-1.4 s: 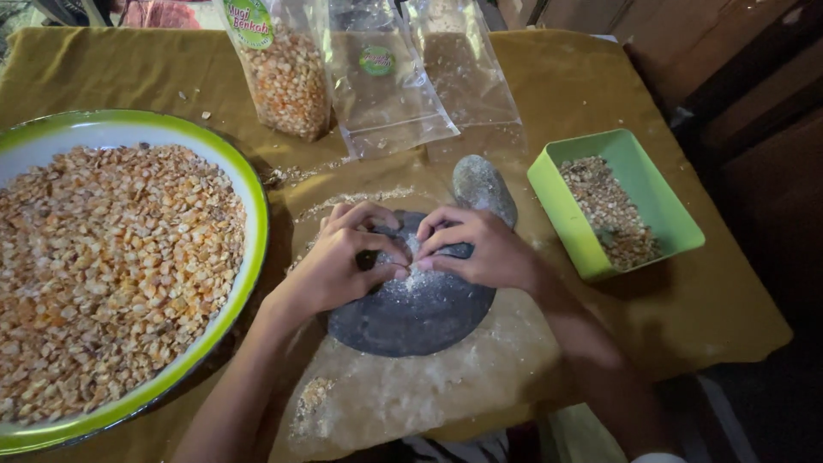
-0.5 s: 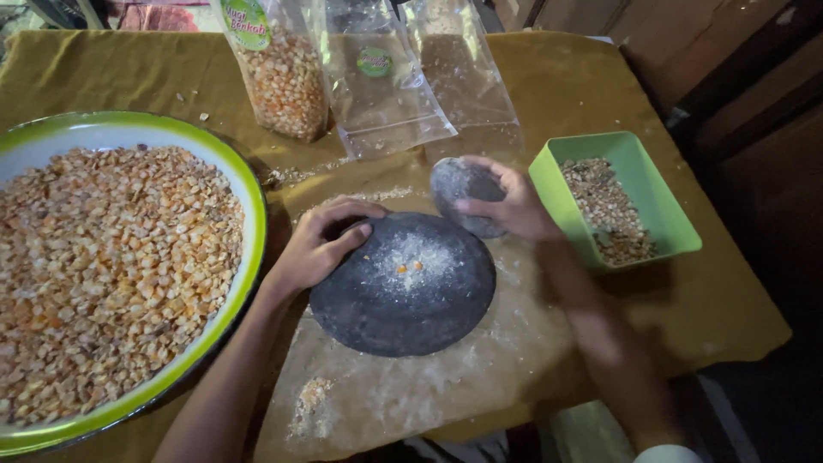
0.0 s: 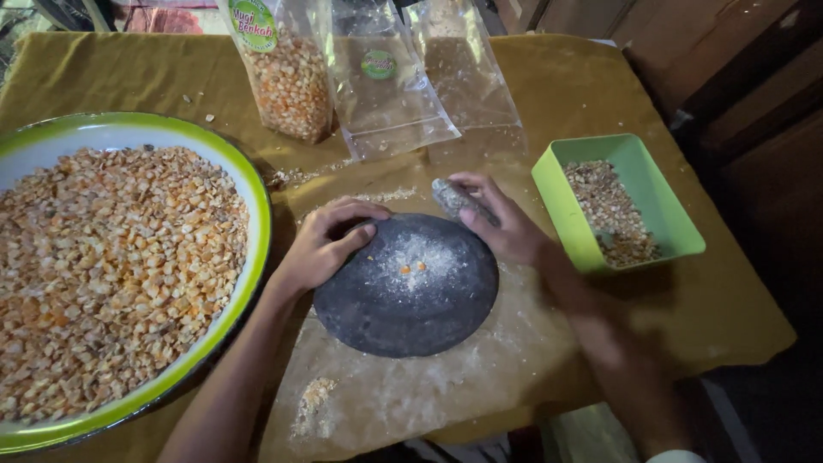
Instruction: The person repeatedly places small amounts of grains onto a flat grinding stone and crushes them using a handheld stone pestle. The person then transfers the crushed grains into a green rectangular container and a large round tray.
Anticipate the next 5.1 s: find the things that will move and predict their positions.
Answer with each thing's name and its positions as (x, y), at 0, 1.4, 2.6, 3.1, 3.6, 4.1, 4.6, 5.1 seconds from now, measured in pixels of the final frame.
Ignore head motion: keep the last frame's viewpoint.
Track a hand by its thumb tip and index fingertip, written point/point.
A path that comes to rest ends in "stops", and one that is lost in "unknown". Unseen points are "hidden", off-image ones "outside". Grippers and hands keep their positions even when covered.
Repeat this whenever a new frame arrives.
grey oval stone pestle: (460, 202) (391, 259) (427, 234) (412, 251) (416, 239) (491, 183) (486, 190) (489, 192)
left hand: (373, 230)/(386, 217) (368, 222)/(388, 215) (370, 221)/(388, 216) (369, 224)/(390, 218) (371, 227)/(387, 220) (414, 277)/(415, 266) (409, 280)/(418, 270) (407, 256)/(409, 251)
right hand: (461, 216)/(451, 178) (383, 304)/(360, 258) (422, 280)/(408, 222) (407, 294)/(390, 245) (413, 271)/(400, 225) (496, 162)/(495, 168) (492, 171)/(509, 182) (424, 266)/(417, 254)

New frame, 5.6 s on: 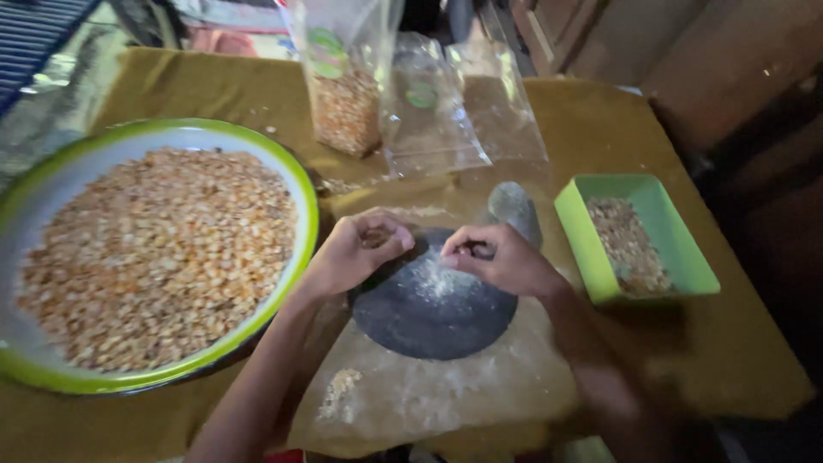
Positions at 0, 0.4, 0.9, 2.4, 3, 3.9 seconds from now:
left hand: (411, 247)/(406, 244) (268, 256)/(275, 248) (226, 229)/(234, 222) (593, 242)/(590, 233) (600, 239)/(592, 235) (623, 224)/(611, 229)
right hand: (443, 263)/(443, 257) (299, 254)/(297, 242) (249, 232)/(246, 224) (634, 260)/(631, 253) (639, 257)/(636, 252) (624, 256)/(624, 257)

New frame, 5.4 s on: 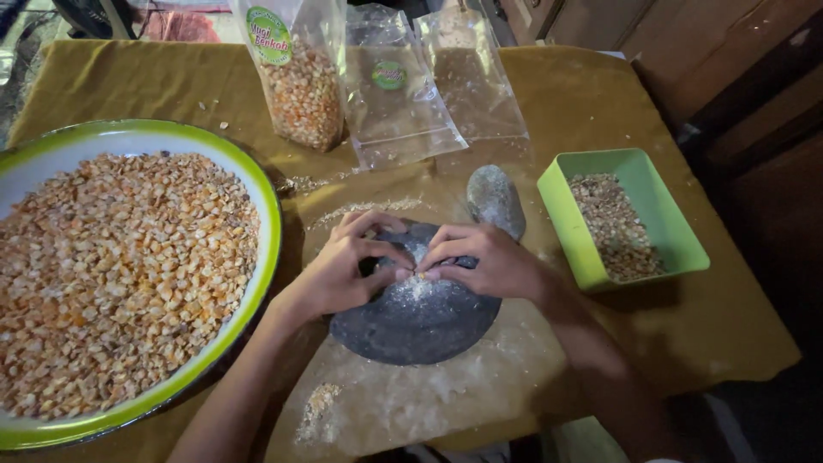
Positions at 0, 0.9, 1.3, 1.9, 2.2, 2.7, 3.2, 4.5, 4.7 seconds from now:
grey oval stone pestle: (495, 202) (493, 203) (477, 211) (440, 227) (408, 261) (401, 265) (402, 270) (446, 242) (402, 281)
left hand: (411, 276)/(411, 268) (381, 235)/(394, 227) (374, 230)/(391, 225) (370, 231)/(390, 226) stops
right hand: (426, 276)/(421, 272) (469, 204)/(508, 172) (484, 211)/(482, 177) (431, 268)/(414, 211) (400, 294)/(380, 252) (393, 303)/(373, 260) (391, 307)/(372, 267) (434, 276)/(426, 214) (387, 317)/(370, 282)

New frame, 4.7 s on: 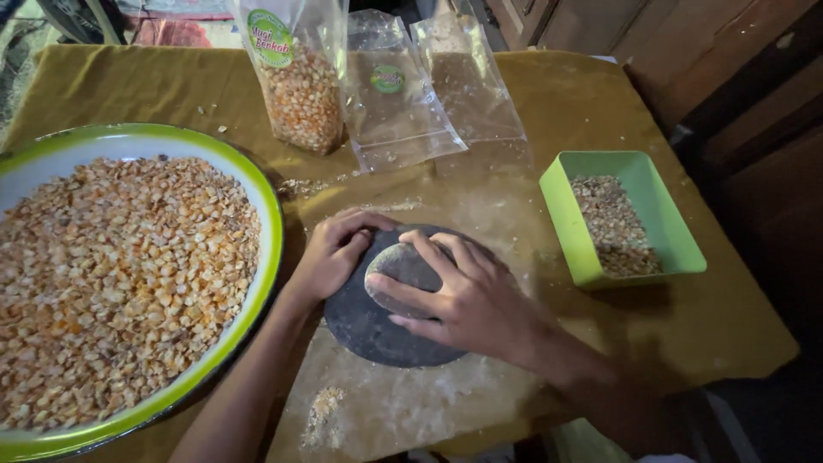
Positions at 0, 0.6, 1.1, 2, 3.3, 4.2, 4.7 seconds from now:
grey oval stone pestle: (406, 279) (499, 193) (491, 204) stops
left hand: (369, 235)/(394, 226) (414, 275)/(415, 269) (418, 284)/(422, 276) (409, 283)/(412, 272) (413, 280)/(402, 267) (161, 270)/(167, 268) (424, 243)/(419, 241)
right hand: (391, 316)/(374, 281) (506, 166)/(485, 173) (506, 178)/(502, 182) (430, 277)/(434, 273) (421, 271)/(421, 259) (189, 270)/(185, 263) (496, 248)/(484, 231)

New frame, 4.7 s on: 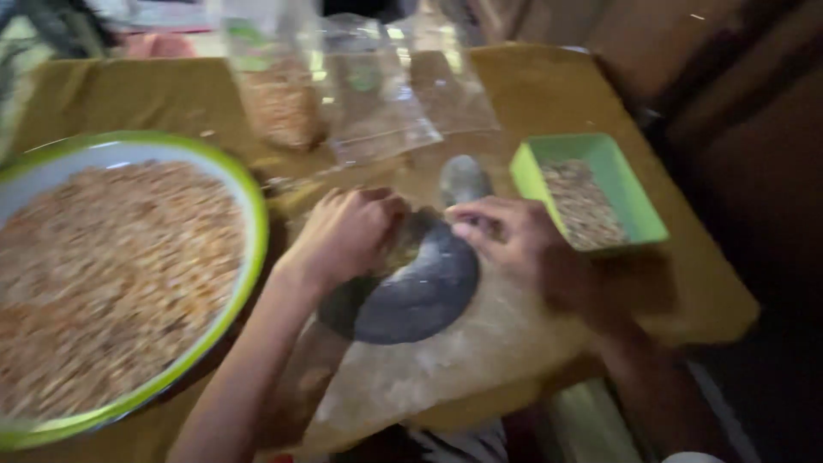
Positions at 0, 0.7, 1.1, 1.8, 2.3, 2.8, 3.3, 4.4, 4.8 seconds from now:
left hand: (395, 229)/(391, 229) (573, 199)/(563, 193) (573, 208)/(572, 202) (573, 210)/(570, 202) (571, 210)/(567, 198) (605, 186)/(586, 189) (520, 194)/(524, 192) (399, 271)/(401, 260) (400, 267)/(399, 253)
right hand: (458, 228)/(447, 214) (608, 210)/(600, 211) (603, 223)/(599, 229) (601, 200)/(601, 195) (615, 184)/(610, 175) (617, 180)/(623, 174) (571, 182)/(575, 175) (410, 264)/(409, 261) (432, 216)/(431, 213)

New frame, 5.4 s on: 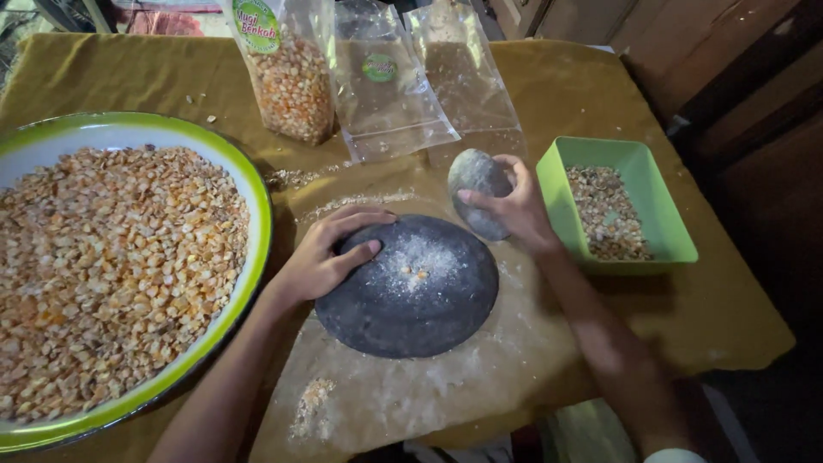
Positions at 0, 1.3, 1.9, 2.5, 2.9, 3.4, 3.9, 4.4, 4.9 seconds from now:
grey oval stone pestle: (480, 193) (407, 245) (437, 244) (414, 241) (415, 244) (402, 262) (411, 258) (454, 212) (445, 225)
left hand: (381, 243)/(395, 216) (367, 225)/(389, 217) (365, 226)/(388, 215) (367, 225)/(387, 216) (368, 224)/(387, 218) (364, 226)/(389, 215) (366, 227)/(391, 215) (405, 257)/(404, 244) (452, 260)/(406, 239)
right hand: (459, 202)/(491, 165) (392, 273)/(377, 225) (426, 279)/(413, 226) (399, 283)/(385, 230) (402, 270)/(387, 223) (391, 297)/(371, 257) (398, 292)/(383, 250) (459, 203)/(434, 171) (452, 215)/(427, 185)

